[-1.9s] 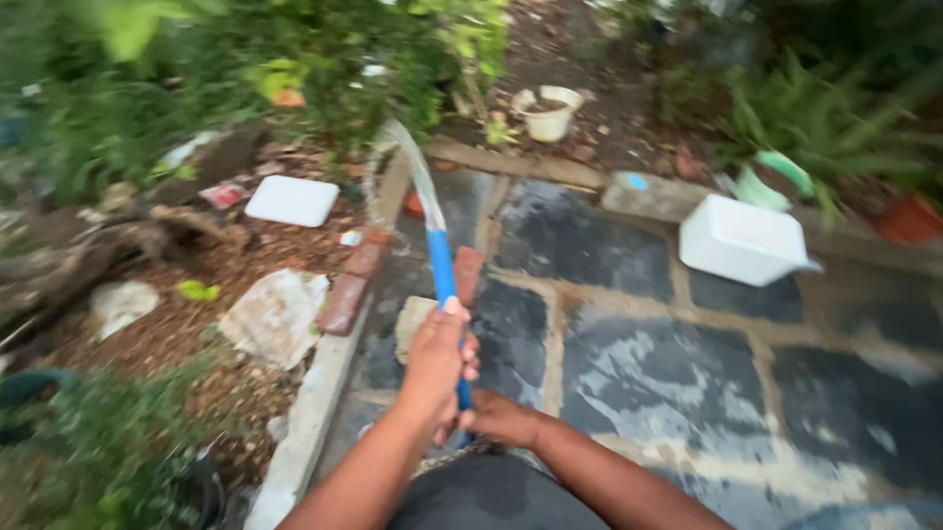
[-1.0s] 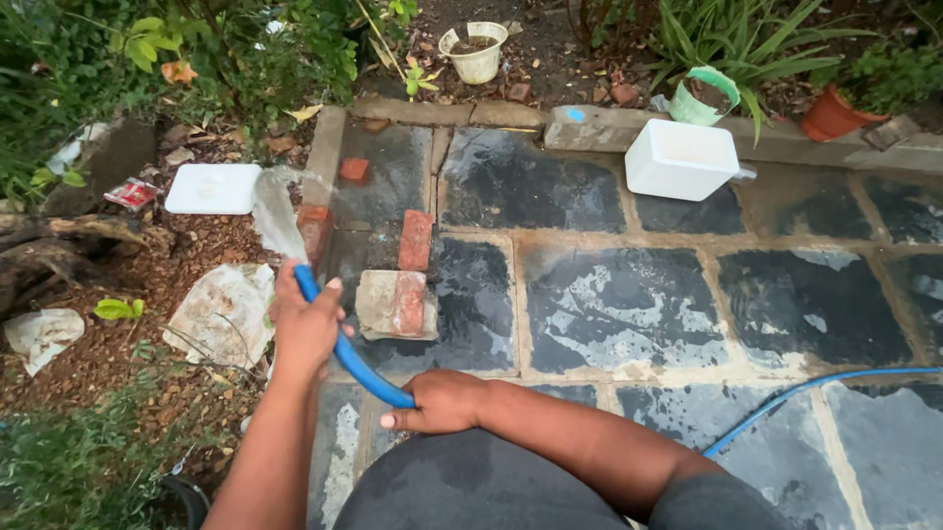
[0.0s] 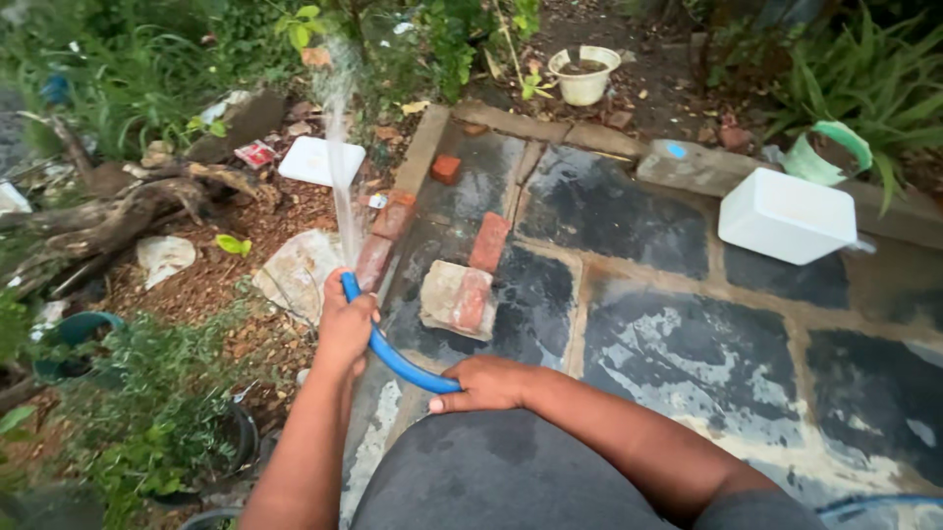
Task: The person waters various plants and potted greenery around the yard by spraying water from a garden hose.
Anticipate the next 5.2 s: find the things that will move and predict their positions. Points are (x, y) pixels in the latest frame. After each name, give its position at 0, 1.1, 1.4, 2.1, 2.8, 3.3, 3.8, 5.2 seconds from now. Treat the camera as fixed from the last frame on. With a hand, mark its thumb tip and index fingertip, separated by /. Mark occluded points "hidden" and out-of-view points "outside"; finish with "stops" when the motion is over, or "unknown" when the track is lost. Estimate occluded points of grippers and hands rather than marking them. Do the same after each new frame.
blue garden hose: (390, 356) (378, 371) (378, 376) (346, 372) (302, 395) stops
left hand: (372, 297)/(355, 267) (351, 317)/(326, 288) (348, 322)/(321, 291) (308, 304)/(263, 268) (266, 318)/(225, 285) (273, 321)/(238, 290) (284, 327)/(248, 298) (278, 332)/(240, 305)
right hand: (436, 410)/(456, 401) (434, 415)/(449, 399) (434, 417)/(448, 399) (418, 429)/(420, 399) (387, 448)/(395, 432) (390, 445)/(394, 431) stops

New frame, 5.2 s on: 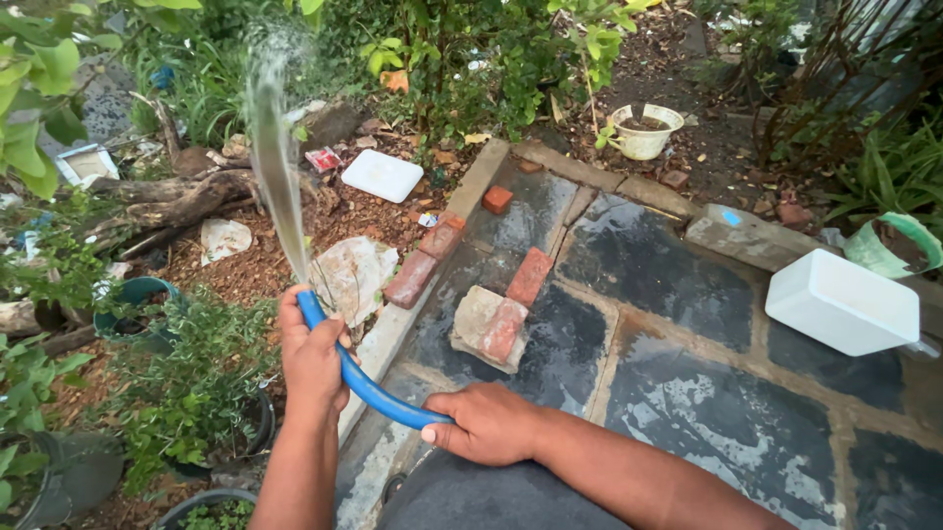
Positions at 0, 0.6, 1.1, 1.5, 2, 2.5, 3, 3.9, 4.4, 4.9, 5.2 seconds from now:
blue garden hose: (355, 378) (349, 384) (350, 386) (351, 379) (353, 375) (349, 378) (317, 367) (312, 356) (314, 366) (303, 371) (275, 391)
left hand: (339, 317)/(311, 286) (333, 322)/(303, 290) (334, 327)/(304, 294) (327, 318)/(294, 285) (331, 315)/(299, 284) (331, 319)/(302, 288) (296, 309)/(264, 278) (308, 287)/(291, 249) (309, 297)/(293, 260) (295, 296)/(270, 255) (257, 321)/(223, 284)
right hand: (427, 436)/(433, 424) (423, 439)/(427, 426) (424, 440)/(428, 427) (423, 433)/(434, 421) (425, 430)/(432, 419) (423, 433)/(431, 422) (392, 420)/(398, 408) (353, 414)/(368, 405) (352, 425)/(366, 416) (344, 436)/(367, 434) (329, 449)/(349, 439)

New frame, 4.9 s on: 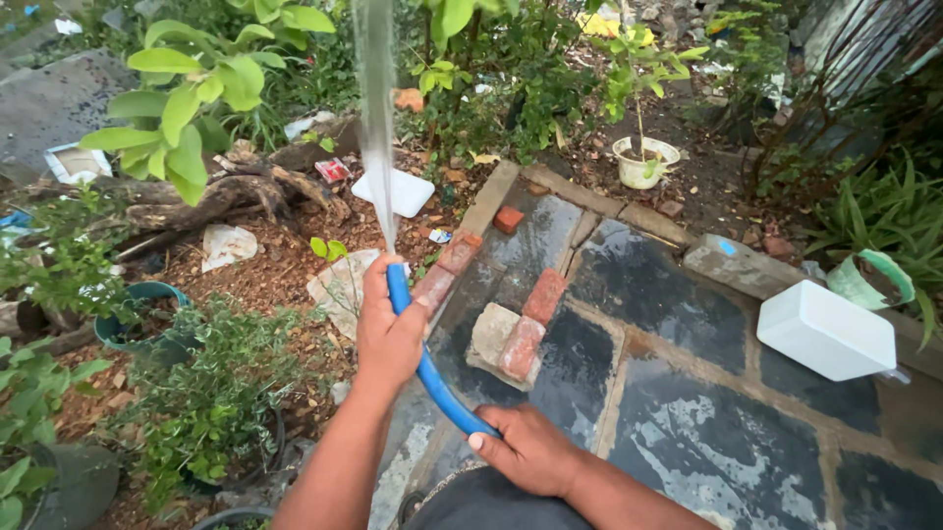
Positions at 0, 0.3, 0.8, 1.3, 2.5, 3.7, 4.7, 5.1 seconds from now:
blue garden hose: (429, 375) (403, 394) (402, 415) (458, 390) (613, 349) (485, 306) (524, 423) (506, 512)
left hand: (421, 302)/(400, 261) (386, 325)/(356, 286) (379, 346)/(347, 307) (461, 319)/(443, 273) (618, 287)/(604, 244) (481, 270)/(470, 245) (483, 400)/(460, 395) (461, 487)/(432, 479)
right hand: (471, 441)/(484, 441) (458, 453)/(466, 445) (455, 468)/(465, 459) (483, 461)/(502, 456) (620, 409)/(610, 410) (499, 341)/(508, 348) (581, 421)/(570, 411) (566, 519)/(555, 502)

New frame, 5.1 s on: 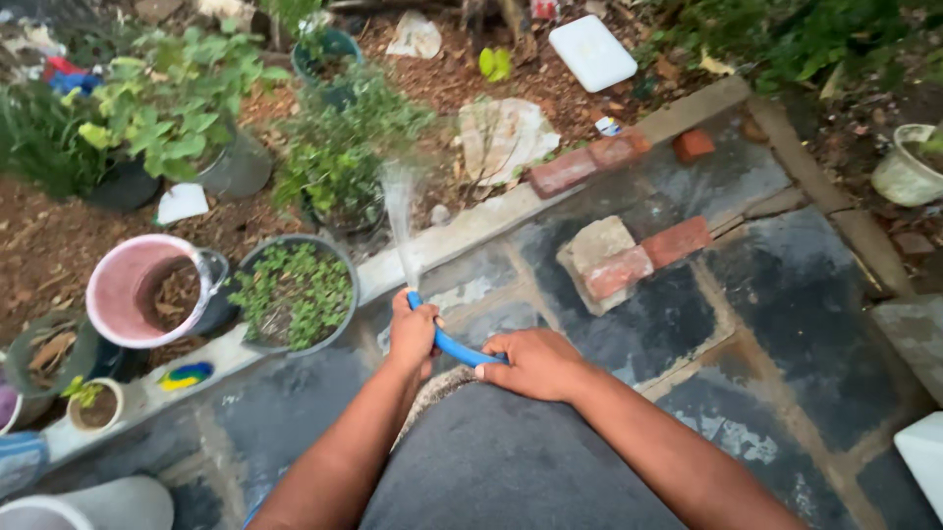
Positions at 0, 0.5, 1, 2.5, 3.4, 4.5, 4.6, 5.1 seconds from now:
blue garden hose: (448, 344) (405, 373) (417, 359) (398, 366) (404, 360) (395, 376) stops
left hand: (433, 307)/(419, 288) (394, 336)/(382, 319) (406, 319)/(391, 296) (388, 327)/(372, 306) (397, 323)/(384, 298) (383, 340)/(367, 319) (384, 339)/(368, 318) (386, 333)/(371, 309)
right hand: (481, 376)/(487, 364) (431, 401)/(441, 385) (442, 391)/(450, 380) (421, 396)/(434, 383) (420, 392)/(433, 383) (421, 404)/(432, 389) stops

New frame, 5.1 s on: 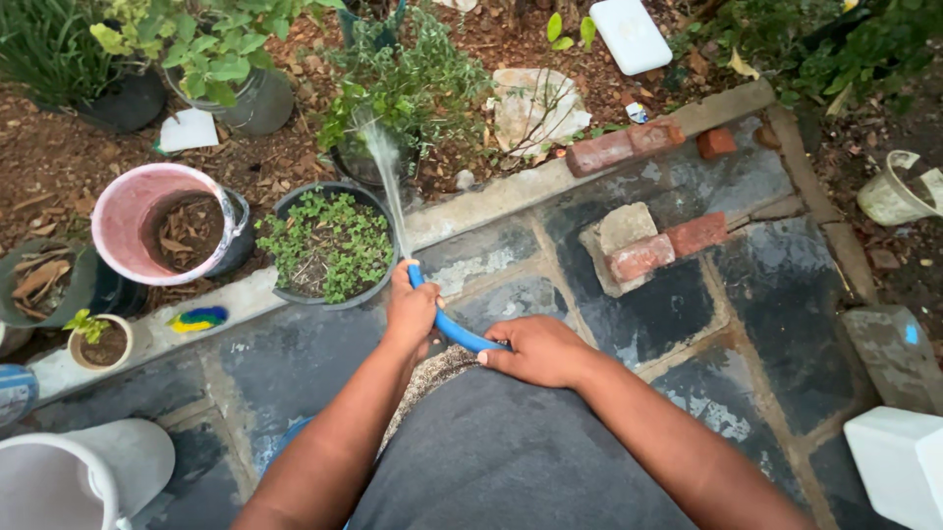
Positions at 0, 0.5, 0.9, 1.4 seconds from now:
left hand: (436, 287)/(419, 260) (444, 275)/(427, 243) (429, 274)/(411, 243) (428, 273)/(412, 244)

